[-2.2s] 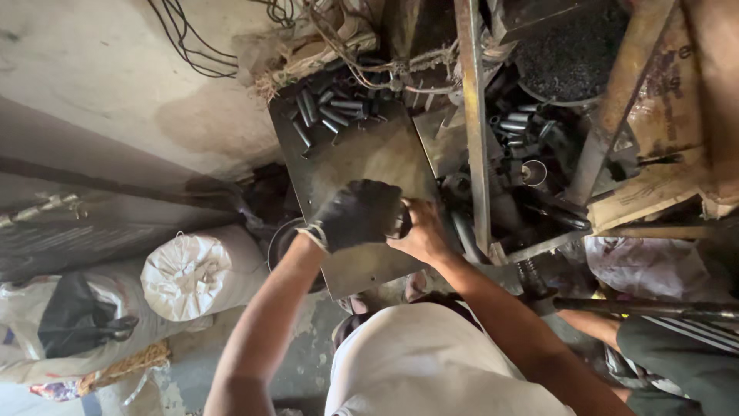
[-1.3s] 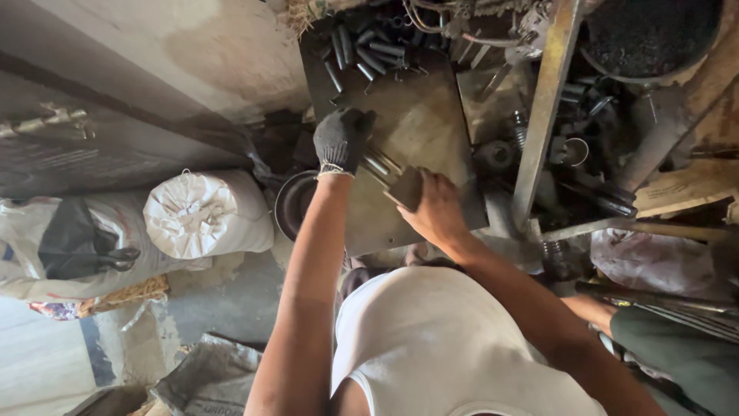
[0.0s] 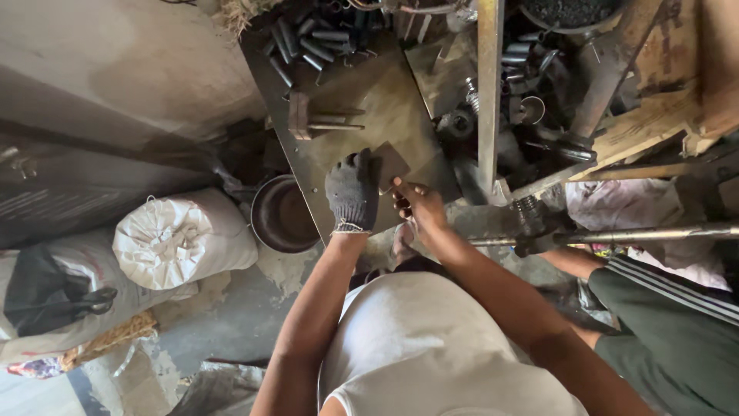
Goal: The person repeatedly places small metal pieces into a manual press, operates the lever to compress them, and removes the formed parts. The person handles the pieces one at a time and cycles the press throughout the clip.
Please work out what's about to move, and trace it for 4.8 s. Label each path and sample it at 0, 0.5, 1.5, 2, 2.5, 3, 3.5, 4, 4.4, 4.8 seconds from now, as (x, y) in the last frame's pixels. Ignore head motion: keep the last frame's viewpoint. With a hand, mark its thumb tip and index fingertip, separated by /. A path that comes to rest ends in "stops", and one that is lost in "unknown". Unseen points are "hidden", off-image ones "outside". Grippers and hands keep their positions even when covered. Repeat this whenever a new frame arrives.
rectangular metal mold block: (388, 164) (401, 168) (406, 172) (390, 171) (374, 170) (374, 170) (375, 182) (390, 188) (382, 185) (378, 178)
metal mold insert with long pins: (309, 119) (309, 119) (309, 119) (309, 119) (309, 119) (309, 119) (309, 119) (325, 137) (331, 153) (325, 153)
black molded plastic tube: hidden (399, 190) (443, 212) (413, 203) (348, 90) (351, 44) hidden hidden hidden hidden
left hand: (377, 160)/(368, 153) (416, 156)/(404, 152) (421, 153)/(407, 154) (415, 224)/(408, 190) (327, 180)/(319, 162) (339, 208)/(332, 194) (308, 175)/(289, 167) (313, 127)/(299, 110) (324, 148)/(318, 132) (314, 144)/(310, 127)
right hand: (399, 183)/(396, 191) (402, 185)/(401, 189) (458, 225)/(453, 223) (434, 200)/(423, 199) (370, 96)/(372, 102) (355, 53)/(357, 42) (371, 209)/(359, 155) (387, 210)/(401, 166) (372, 200)/(390, 164) (368, 195)/(383, 158)

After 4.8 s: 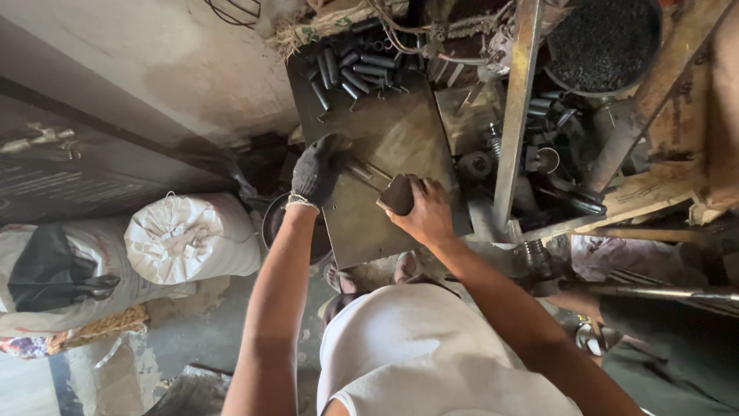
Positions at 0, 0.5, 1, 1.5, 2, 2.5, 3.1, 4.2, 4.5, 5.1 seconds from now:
rectangular metal mold block: (397, 194) (398, 195) (403, 200) (370, 172) (381, 182) (381, 182) (379, 178) (408, 171) (456, 127) (488, 109)
metal mold insert with long pins: (350, 164) (348, 163) (349, 166) (346, 162) (358, 172) (358, 172) (359, 163) (381, 157) (432, 110) (453, 98)
small metal mold end plate: hidden hidden hidden hidden hidden (453, 153) (397, 190) (430, 184) (485, 138) hidden
left hand: (344, 153)/(343, 137) (345, 154)/(342, 140) (346, 155)/(343, 141) (350, 153)/(352, 151) (465, 126)/(453, 100) (454, 177)/(453, 141) (355, 151)/(350, 145) (424, 191)/(385, 147) (477, 137)/(427, 105) (505, 131)/(476, 66)
right hand: (387, 208)/(406, 176) (387, 211)/(405, 179) (396, 217)/(412, 181) (366, 198)/(384, 152) (516, 256)/(521, 241) (485, 250)/(486, 219) (402, 191)/(397, 190) (536, 201)/(551, 185) (541, 199)/(551, 184) (525, 93)/(524, 82)

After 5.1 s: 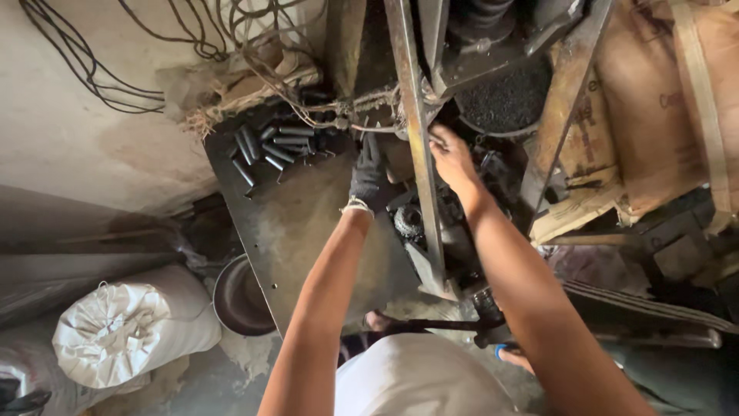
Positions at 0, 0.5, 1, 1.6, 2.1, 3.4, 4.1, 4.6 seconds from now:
rectangular metal mold block: (397, 159) (396, 156) (409, 148) (399, 152) stops
metal mold insert with long pins: (363, 154) (378, 141) (389, 136) hidden hidden hidden hidden hidden
clamp screw with long crossbar handle: (493, 332) (493, 332) (493, 332) (486, 322) (465, 309) (482, 307) (464, 313) (469, 316)
small black switch lever: hidden hidden hidden hidden (581, 171) (581, 171) (535, 134) (544, 136)
left hand: (412, 181)/(370, 128) (409, 174)/(378, 148) (420, 172)/(400, 152) (343, 255)/(336, 232) (336, 317)/(325, 294) (420, 387)/(401, 387) stops
right hand: (427, 141)/(425, 130) (419, 140)/(422, 136) (490, 170)/(495, 155) (565, 319)/(559, 305) (421, 343)/(415, 331) (567, 232)/(557, 234) (538, 139)/(540, 123) (544, 136)/(542, 125)

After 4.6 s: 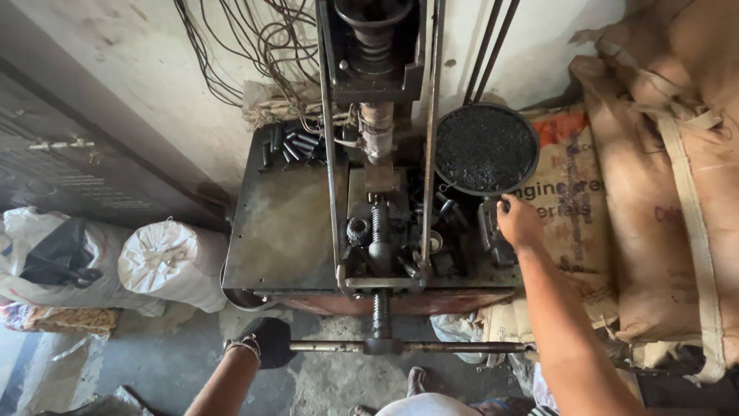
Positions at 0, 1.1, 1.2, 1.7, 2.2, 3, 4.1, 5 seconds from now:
clamp screw with long crossbar handle: (382, 346) (388, 345) (388, 345) (388, 343) (388, 341) (394, 356) (389, 332) (398, 344)
small black switch lever: (506, 207) (508, 202) (509, 203) (510, 203) (509, 203) (522, 206) (521, 245) (527, 267)
left hand: (291, 352)/(277, 348) (289, 348)/(283, 345) (292, 347)/(283, 344) (293, 346)/(285, 342) (292, 345)/(284, 342) (288, 363)/(286, 363) (290, 335)/(285, 333) (304, 339)/(302, 334)
right hand: (499, 201)/(503, 195) (502, 197)/(505, 189) (503, 196)/(507, 188) (503, 196)/(505, 189) (502, 196)/(503, 190) (518, 200)/(513, 195) (522, 246)/(518, 235) (536, 253)/(528, 256)

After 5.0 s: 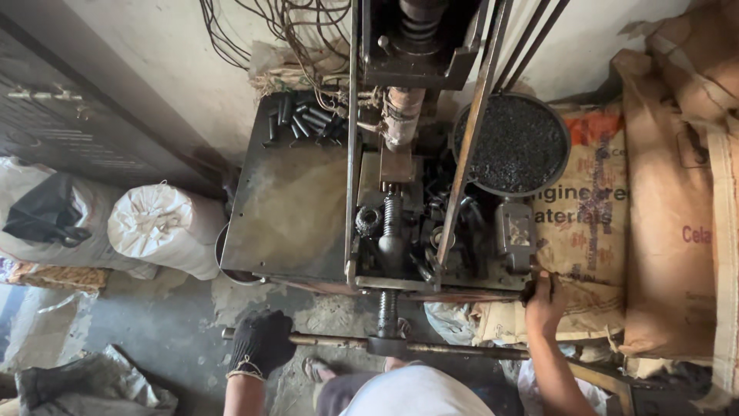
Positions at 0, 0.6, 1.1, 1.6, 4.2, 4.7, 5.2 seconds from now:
clamp screw with long crossbar handle: (387, 346) (387, 336) (386, 339) (392, 336) (367, 337) (367, 329) (365, 345)
small black switch lever: (532, 283) (536, 251) hidden hidden hidden hidden (513, 281)
left hand: (290, 337)/(288, 330) (292, 325)/(288, 320) (301, 318)/(291, 316) (300, 326)/(295, 323) (265, 324)/(262, 318) (266, 324)/(263, 313) (265, 332)/(264, 327)
right hand: (545, 271)/(535, 271) (543, 249)/(545, 252) (506, 141)/(538, 140) (532, 128)/(530, 130) outside unknown

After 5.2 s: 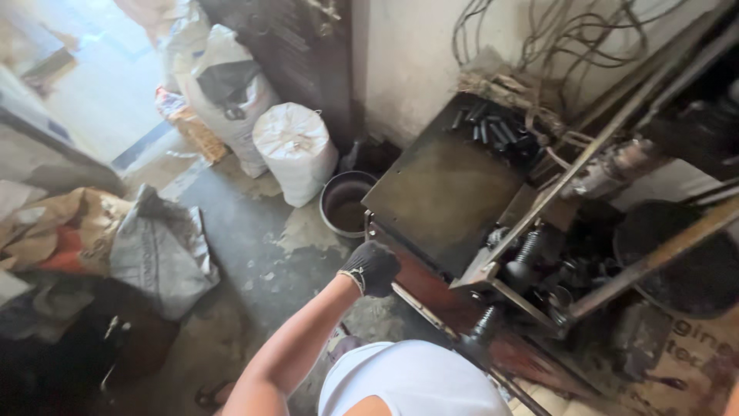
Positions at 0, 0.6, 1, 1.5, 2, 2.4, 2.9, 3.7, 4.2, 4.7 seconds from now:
clamp screw with long crossbar handle: (471, 348) (477, 334) (475, 323) (477, 318) (480, 328) (471, 340) (477, 338) (452, 278) (464, 344) (479, 261)
left hand: (382, 282)/(381, 277) (381, 276)/(380, 272) (387, 270)/(390, 268) (389, 270)/(389, 265) (385, 266)/(376, 259) (369, 274)/(365, 268) (378, 275)/(371, 270) (420, 201)/(425, 196) (417, 194)/(423, 191) (456, 205)/(465, 187)
right hand: (718, 157)/(725, 155) (664, 289)/(665, 294) (647, 283)/(647, 292) (642, 287)/(641, 297) (656, 324)/(650, 332) (670, 367)/(657, 369) (634, 402)/(614, 379) (397, 260)/(403, 255) (391, 280)/(402, 287) (553, 214)/(550, 214)

